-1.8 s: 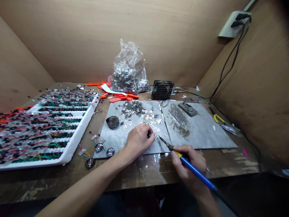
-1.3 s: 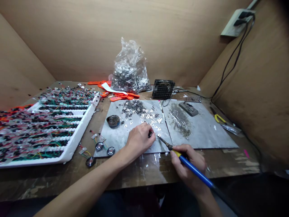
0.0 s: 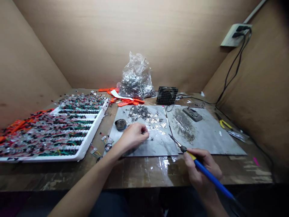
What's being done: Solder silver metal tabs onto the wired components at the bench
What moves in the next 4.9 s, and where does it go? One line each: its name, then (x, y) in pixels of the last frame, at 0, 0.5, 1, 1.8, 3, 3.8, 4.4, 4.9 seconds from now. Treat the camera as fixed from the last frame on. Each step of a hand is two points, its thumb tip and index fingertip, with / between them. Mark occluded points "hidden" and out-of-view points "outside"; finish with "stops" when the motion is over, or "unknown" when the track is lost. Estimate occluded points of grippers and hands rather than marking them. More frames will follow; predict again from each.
blue and yellow soldering iron: (197, 163) (191, 144) (184, 147) (187, 148) (193, 154) (182, 157) (191, 155) (174, 142)
left hand: (146, 134)/(147, 137) (157, 131)/(157, 133) (158, 131)/(157, 133) (158, 131)/(157, 132) (152, 138)/(153, 140) (153, 138)/(151, 140) (141, 133)/(142, 136) (145, 131)/(145, 132)
right hand: (186, 153)/(188, 153) (180, 137)/(182, 135) (174, 142)/(175, 141) (177, 142)/(179, 140) (181, 147)/(182, 147) (172, 152)/(173, 152) (181, 148)/(182, 148) (165, 138)/(165, 136)

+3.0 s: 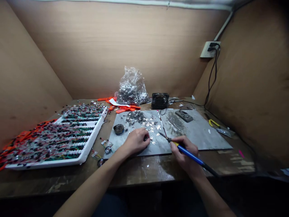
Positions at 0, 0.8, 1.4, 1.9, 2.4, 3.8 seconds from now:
blue and yellow soldering iron: (182, 149) (173, 153) (180, 150) (166, 140) (163, 143) (172, 140)
left hand: (148, 139)/(148, 141) (148, 139)/(148, 142) (138, 135)/(138, 138) (142, 133)/(142, 135) (142, 133)/(141, 135) (140, 129)/(140, 134)
right hand: (172, 143)/(172, 144) (164, 149)/(165, 149) (171, 145)/(173, 145) (157, 137)/(158, 135) (155, 140)/(155, 138) (163, 136)/(165, 134)

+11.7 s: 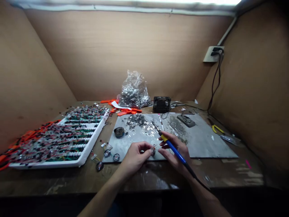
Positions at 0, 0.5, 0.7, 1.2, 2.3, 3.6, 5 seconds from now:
blue and yellow soldering iron: (170, 145) (173, 147) (174, 146) (175, 149) (209, 153) (207, 159) (166, 147)
left hand: (155, 152)/(155, 152) (161, 152)/(163, 148) (165, 149)/(164, 147) (132, 131)/(131, 134) (146, 137)/(145, 142) (147, 142)/(148, 144) (138, 138)/(138, 141)
right hand: (159, 150)/(162, 132) (163, 145)/(163, 137) (164, 145)/(164, 136) (165, 147)/(167, 137) (196, 142)/(200, 141) (195, 146)/(200, 148) (161, 145)/(156, 137)

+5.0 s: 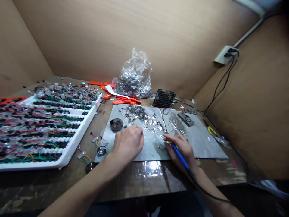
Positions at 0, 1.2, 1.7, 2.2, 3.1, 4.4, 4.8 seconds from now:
blue and yellow soldering iron: (174, 148) (171, 144) (190, 150) (196, 168) (184, 165) (186, 169) (189, 165)
left hand: (141, 135)/(139, 138) (144, 137)/(143, 140) (150, 139)/(150, 142) (152, 140)/(152, 142) stops
right hand: (167, 144)/(163, 135) (164, 141)/(157, 132) (178, 146)/(181, 134) (185, 156)/(187, 156) (172, 157)/(174, 158) (174, 159)/(176, 158) (177, 155)/(179, 154)

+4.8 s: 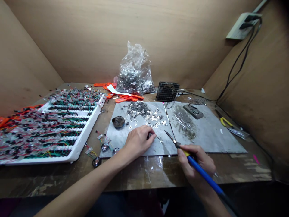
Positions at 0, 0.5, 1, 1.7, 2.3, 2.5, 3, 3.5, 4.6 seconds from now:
blue and yellow soldering iron: (191, 160) (193, 156) (193, 155) (193, 157) (167, 158) (166, 158) (163, 157) (161, 159) (185, 155)
left hand: (153, 135)/(153, 137) (136, 135)/(136, 139) (133, 131)/(134, 134) (138, 136)/(138, 138) (137, 135)/(138, 137) (137, 136)/(138, 138) (136, 135)/(139, 137) (136, 135)/(138, 137) (134, 130)/(133, 131)
right hand: (179, 150)/(180, 149) (181, 148)/(184, 143) (182, 149)/(185, 143) (181, 151)/(184, 145) (158, 153)/(159, 149) (157, 153)/(158, 149) (154, 153)/(153, 149) (153, 155)/(152, 152) (174, 148)/(177, 139)

